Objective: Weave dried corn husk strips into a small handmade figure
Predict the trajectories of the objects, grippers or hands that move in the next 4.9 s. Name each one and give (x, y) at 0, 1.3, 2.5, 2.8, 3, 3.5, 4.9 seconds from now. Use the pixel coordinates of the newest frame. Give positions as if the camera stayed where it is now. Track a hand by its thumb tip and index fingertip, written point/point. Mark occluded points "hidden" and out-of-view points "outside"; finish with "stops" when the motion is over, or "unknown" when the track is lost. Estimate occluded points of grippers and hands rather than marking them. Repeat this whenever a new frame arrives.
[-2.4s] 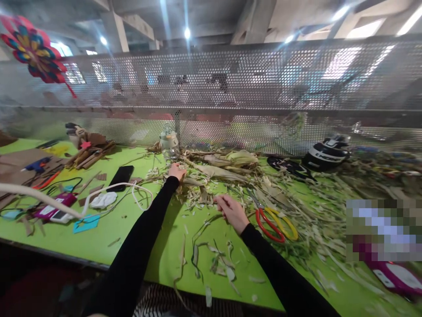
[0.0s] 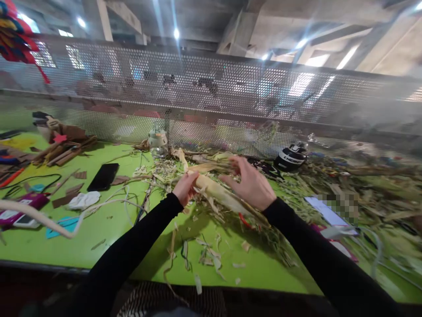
broad dried corn husk: (214, 188) (213, 192) (215, 184) (207, 174) (203, 161) (210, 170) (216, 168)
left hand: (199, 171)/(199, 173) (196, 171)/(202, 176) (212, 197)/(212, 204) (202, 182)/(196, 184) (198, 163)/(188, 165) (194, 156)/(186, 159) (210, 175)/(209, 183)
right hand: (221, 177)/(225, 161) (223, 181)/(223, 187) (228, 167)/(229, 167) (236, 168)/(222, 159) (223, 177)/(209, 168) (224, 169)/(225, 175) (206, 183)/(215, 175)

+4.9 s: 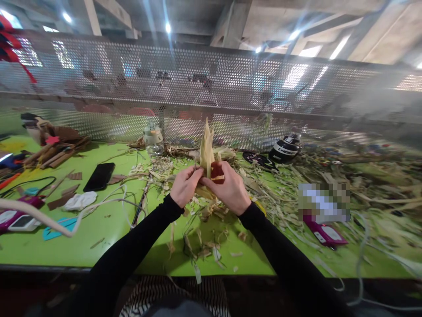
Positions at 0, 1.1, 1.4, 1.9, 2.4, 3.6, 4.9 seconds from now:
broad dried corn husk: (207, 157) (194, 168) (193, 174) (171, 165) (193, 180) (195, 184) (205, 191)
pointed corn husk with stalk: hidden (235, 157) (240, 163) (237, 151) (210, 139) (219, 146) (219, 146)
left hand: (205, 169)/(205, 176) (190, 176)/(189, 176) (188, 180)/(190, 180) (165, 169)/(167, 171) (191, 184)/(191, 186) (193, 161)/(194, 162) unknown
right hand: (202, 176)/(210, 169) (217, 177)/(226, 168) (219, 178)/(217, 180) (222, 160)/(220, 164) (199, 126)/(197, 126) (199, 197)/(197, 191) (210, 174)/(209, 182)

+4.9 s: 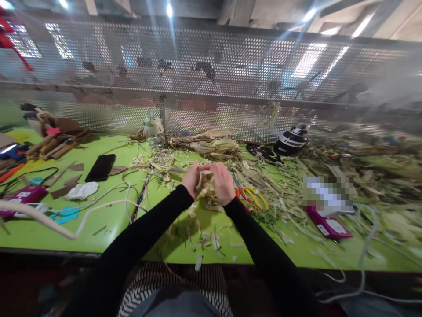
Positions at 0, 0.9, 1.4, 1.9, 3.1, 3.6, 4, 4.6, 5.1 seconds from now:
broad dried corn husk: (207, 182) (204, 155) (212, 162) (212, 170) (210, 172) (210, 172) (211, 170) (207, 170) (211, 174)
right hand: (213, 165)/(211, 173) (214, 176)/(219, 184) (213, 162)/(211, 169) (220, 162)/(222, 170) (210, 173)/(210, 172) (210, 173)/(215, 179) (217, 171)/(219, 174) (216, 174)/(218, 178) (213, 174)/(214, 177)

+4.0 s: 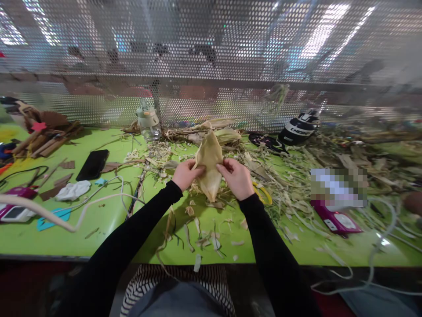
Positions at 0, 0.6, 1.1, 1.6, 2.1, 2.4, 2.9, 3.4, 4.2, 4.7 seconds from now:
broad dried corn husk: (210, 165) (206, 164) (210, 168) (215, 165) (217, 168) (222, 165) (222, 162) (227, 158) (283, 148) (220, 163)
left hand: (207, 167)/(204, 168) (197, 162)/(198, 165) (201, 163)/(198, 166) (206, 169)/(202, 172) (202, 171)/(199, 176) (156, 132)/(161, 134) (214, 182)/(206, 172) (209, 173)/(207, 174) (193, 164)/(195, 169) (208, 170)/(204, 171)
right hand: (216, 165)/(218, 169) (215, 169)/(217, 172) (212, 169)/(213, 171) (210, 167)/(214, 167) (213, 170)/(214, 168) (218, 167)/(220, 167) (217, 164)/(221, 164) (211, 166)/(212, 167) (250, 150)/(254, 149) (211, 168)/(213, 163)

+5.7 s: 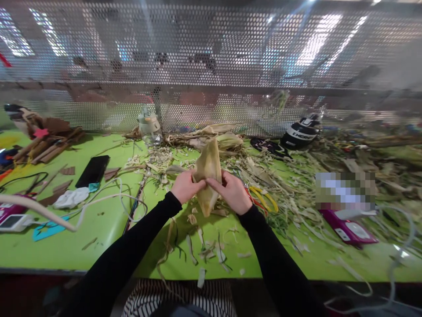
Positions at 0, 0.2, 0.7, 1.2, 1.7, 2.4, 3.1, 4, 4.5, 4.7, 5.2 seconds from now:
broad dried corn husk: (208, 174) (210, 175) (209, 169) (208, 171) (207, 169) (195, 173) (211, 170) (191, 164) (192, 178) (188, 174) (208, 185)
left hand: (206, 180)/(205, 178) (202, 176)/(200, 177) (204, 177)/(204, 176) (205, 178)/(199, 180) (205, 177)/(199, 175) (197, 170)/(198, 167) (203, 177)/(208, 172) (192, 160)/(193, 163) (192, 158)/(195, 156) (179, 151)/(185, 152) (207, 175)/(206, 159)
right hand: (209, 179)/(213, 181) (214, 180)/(215, 179) (209, 176)/(211, 177) (207, 177)/(210, 182) (206, 177)/(208, 182) (234, 173)/(222, 181) (210, 173)/(212, 177) (203, 181)/(206, 177) (193, 197)/(196, 196) (196, 191)/(197, 193) (215, 185)/(215, 190)

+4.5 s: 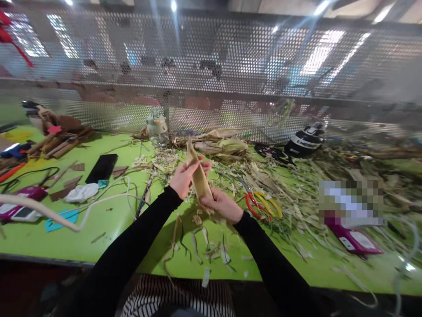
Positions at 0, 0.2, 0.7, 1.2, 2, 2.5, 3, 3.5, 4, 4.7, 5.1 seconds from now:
broad dried corn husk: (200, 179) (195, 175) (216, 186) (224, 192) (220, 188) (220, 186) (201, 168) (204, 169) (209, 175) (196, 189) (206, 187)
red and yellow handled scissors: (261, 203) (261, 203) (261, 203) (261, 203) (261, 203) (261, 202) (239, 184) (236, 196) (240, 200) (254, 194) (267, 202)
left hand: (200, 160)/(203, 158) (188, 152)/(193, 154) (216, 176)/(215, 161) (235, 196)/(229, 204) (222, 188)/(222, 197) (221, 188)/(221, 196) (202, 168)/(204, 175) (205, 173)/(205, 175) (211, 176)/(210, 184) (198, 164)/(203, 168) (210, 169)/(216, 168)
right hand: (200, 198)/(202, 197) (203, 192)/(204, 194) (221, 187)/(222, 192) (230, 188)/(231, 191) (282, 199)/(284, 205) (255, 211)/(256, 204) (227, 185)/(231, 177) (224, 200)/(224, 189) (227, 200)/(233, 198) (249, 196)/(253, 190) (212, 187)/(216, 177)

